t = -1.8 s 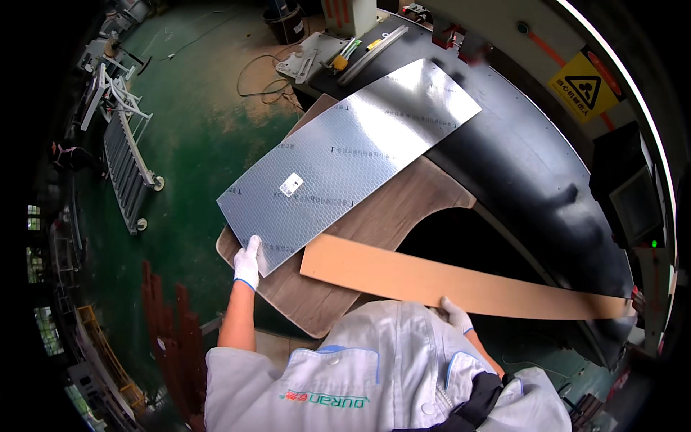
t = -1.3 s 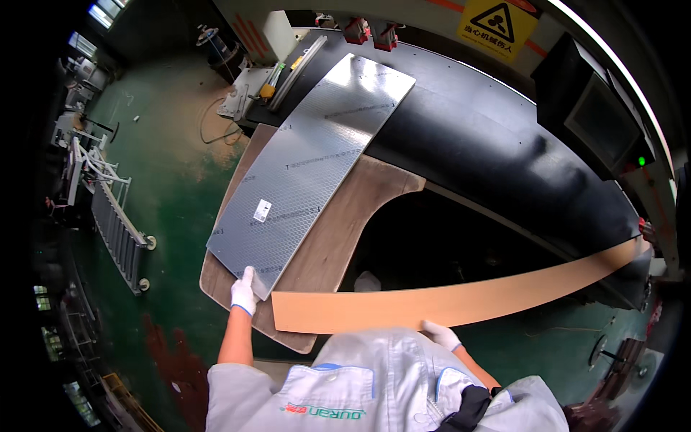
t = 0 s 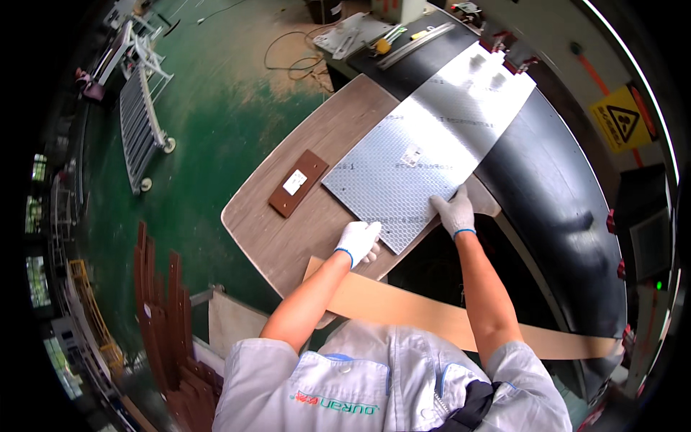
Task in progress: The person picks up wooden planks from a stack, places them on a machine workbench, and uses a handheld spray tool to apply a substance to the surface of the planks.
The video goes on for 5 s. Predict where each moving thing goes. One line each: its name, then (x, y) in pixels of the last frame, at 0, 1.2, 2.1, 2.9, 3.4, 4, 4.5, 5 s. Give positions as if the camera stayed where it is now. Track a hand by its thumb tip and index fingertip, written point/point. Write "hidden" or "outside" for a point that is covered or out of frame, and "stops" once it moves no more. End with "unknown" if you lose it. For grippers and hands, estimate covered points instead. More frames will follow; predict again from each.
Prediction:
silver patterned panel: (432, 143) (419, 144) (437, 124) (433, 124) (433, 125) (434, 124) (428, 122) (421, 128)
left hand: (378, 225)/(375, 238) (364, 237)/(354, 209) (367, 234)/(355, 205) (348, 225)/(342, 195) (350, 226)/(342, 196) (356, 229)/(346, 199) (361, 231)/(350, 204) (343, 227)/(339, 198)
right hand: (434, 197)/(456, 185) (432, 180)/(460, 169) (546, 108)/(577, 97) (630, 242)/(635, 249) (629, 245)/(633, 251) (622, 233)/(627, 237) (551, 82)/(560, 62) (534, 72)/(552, 56)

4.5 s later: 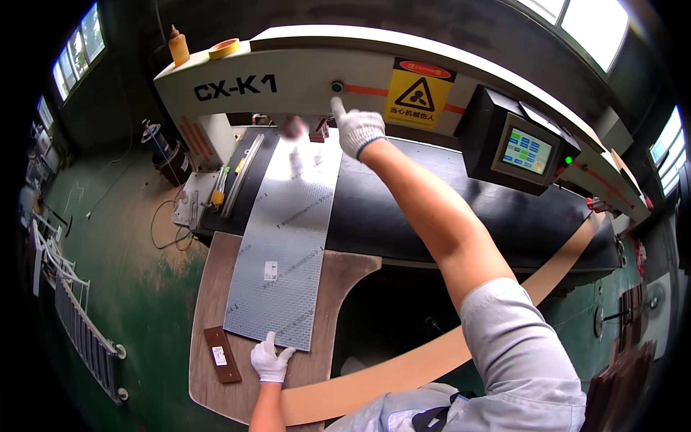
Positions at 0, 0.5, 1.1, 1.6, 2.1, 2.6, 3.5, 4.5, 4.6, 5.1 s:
silver patterned panel: (283, 235) (282, 242) (283, 239) (283, 239) (287, 241) (291, 247) stops
long tan wooden plank: (449, 350) (449, 350) (478, 331) (474, 345) (503, 320) stops
air spray gun with hose: hidden hidden hidden hidden hidden hidden hidden (426, 401) (434, 408) (464, 414)
left hand: (295, 349)/(273, 335) (283, 354)/(262, 335) (332, 402)/(333, 388) (332, 411)/(327, 392) (311, 355)/(293, 335) (311, 353)/(294, 334) (460, 403)/(459, 397) (420, 407)/(418, 395) (430, 416)/(429, 406) (458, 424)/(450, 421)
right hand: (343, 128)/(341, 103) (326, 132)/(335, 102) (419, 333)/(437, 341) (410, 347)/(427, 354) (361, 155)/(353, 126) (359, 137)/(358, 115) outside outside outside/(451, 430) (465, 412)/(462, 403)

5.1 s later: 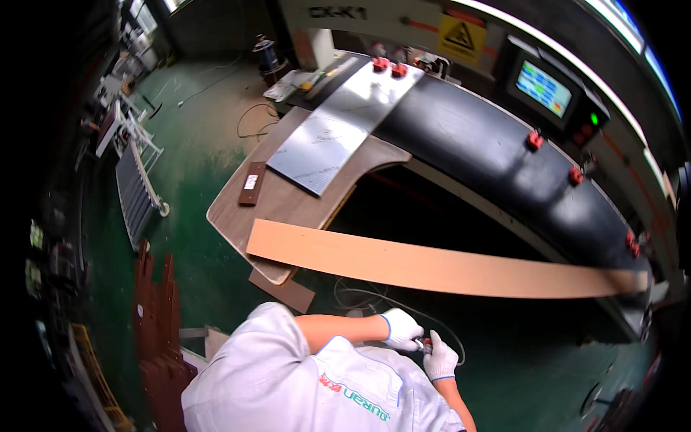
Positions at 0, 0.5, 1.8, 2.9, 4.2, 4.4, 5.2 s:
silver patterned panel: (340, 124) (340, 124) (340, 124) (340, 124) (368, 131) (393, 142) (392, 170)
long tan wooden plank: (459, 272) (441, 267) stops
small dark brown plank with label: (253, 183) (253, 183) (238, 189) stops
air spray gun with hose: (424, 345) (398, 257) (424, 255) (406, 263) (404, 198) (463, 207) (523, 209)
left hand: (412, 344)/(407, 340) (342, 253)/(336, 240) (279, 179)/(263, 165) (298, 175)/(281, 161) (334, 196)/(324, 193) (366, 151)/(377, 158) (305, 173)/(310, 171)
right hand: (427, 348)/(430, 335) (397, 273)/(412, 276) (417, 267)/(416, 281) (401, 273)/(410, 287) (404, 206)/(396, 220) (466, 220)/(450, 233) (522, 201)/(518, 208)

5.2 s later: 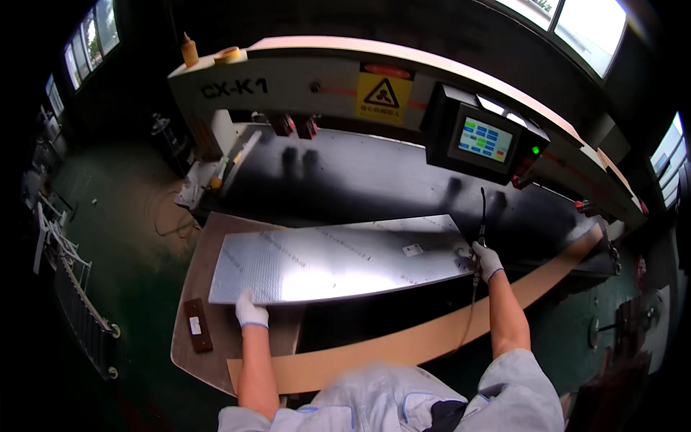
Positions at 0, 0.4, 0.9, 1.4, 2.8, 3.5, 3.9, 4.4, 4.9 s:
silver patterned panel: (340, 259) (328, 250) (326, 241) (283, 231) (258, 215) (251, 239) stops
air spray gun with hose: (478, 251) (362, 257) (359, 247) (316, 236) (338, 130) (357, 330) (378, 335) (368, 344) (369, 340)
left hand: (252, 286)/(255, 281) (306, 328)/(317, 327) (286, 326)/(268, 313) (277, 328)/(257, 305) (285, 317)/(243, 296) (285, 309)/(245, 290) (276, 310)/(247, 289) (220, 329)/(193, 326) (219, 329)/(194, 327)
right hand: (476, 243)/(473, 251) (370, 263)/(375, 273) (348, 269)/(363, 253) (314, 259)/(327, 232) (331, 142)/(337, 154) (362, 343)/(367, 345) (376, 348)/(386, 355) (370, 354)/(378, 363) (369, 351)/(375, 359)

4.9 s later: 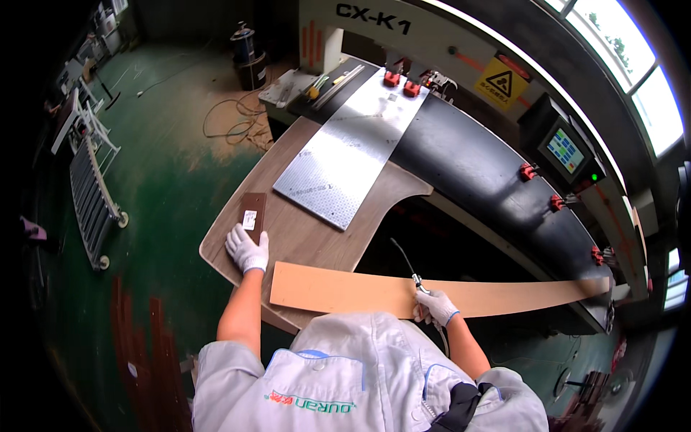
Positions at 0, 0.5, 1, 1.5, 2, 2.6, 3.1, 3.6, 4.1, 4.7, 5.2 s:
silver patterned panel: (351, 149) (351, 149) (351, 149) (351, 149) (351, 149) (351, 149) (351, 149) (351, 149) (351, 149) (363, 155) (359, 163)
air spray gun with hose: (419, 284) (418, 283) (419, 282) (411, 290) (425, 277) (426, 277) (427, 274) (427, 272) (431, 273) (412, 238) (378, 236)
left hand: (263, 234)/(236, 225) (263, 235)/(236, 225) (265, 234)/(237, 225) (265, 235)/(237, 225) (269, 233)/(240, 224) (273, 232)/(245, 223) (296, 207)/(272, 194) (311, 201)/(288, 185) (310, 195)/(291, 186) (323, 233)/(301, 218) (321, 240)/(313, 236)
right hand: (416, 294)/(417, 305) (415, 293)/(416, 306) (417, 293)/(416, 304) (410, 302)/(415, 311) (418, 285)/(423, 296) (421, 280)/(421, 291) (424, 279)/(421, 289) (425, 280)/(425, 290) (424, 282)/(425, 291) (407, 246)/(407, 259) (374, 237)/(371, 251)

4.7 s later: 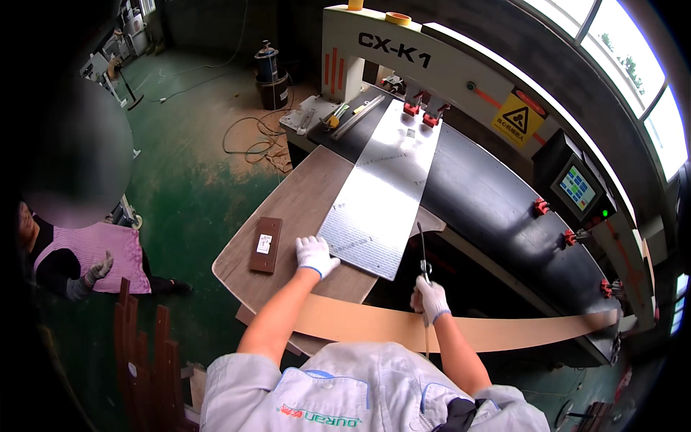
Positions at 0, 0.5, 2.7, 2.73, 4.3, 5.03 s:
long tan wooden plank: (459, 334) (459, 334) (494, 324) (498, 323) (466, 244) (470, 221)
small dark brown plank with label: (266, 244) (266, 244) (252, 268) (254, 270) (306, 240) (310, 263)
air spray gun with hose: (425, 270) (393, 267) (435, 305) (438, 302) (531, 291) (480, 243)
left hand: (339, 260)/(319, 243) (337, 267)/(330, 262) (262, 280)/(244, 270) (260, 282)/(241, 274) (425, 248)/(414, 218) (340, 280)/(305, 277)
right hand: (420, 278)/(418, 291) (389, 268)/(385, 281) (441, 322)/(446, 323) (441, 319)/(447, 321) (521, 290)/(518, 297) (482, 254)/(484, 251)

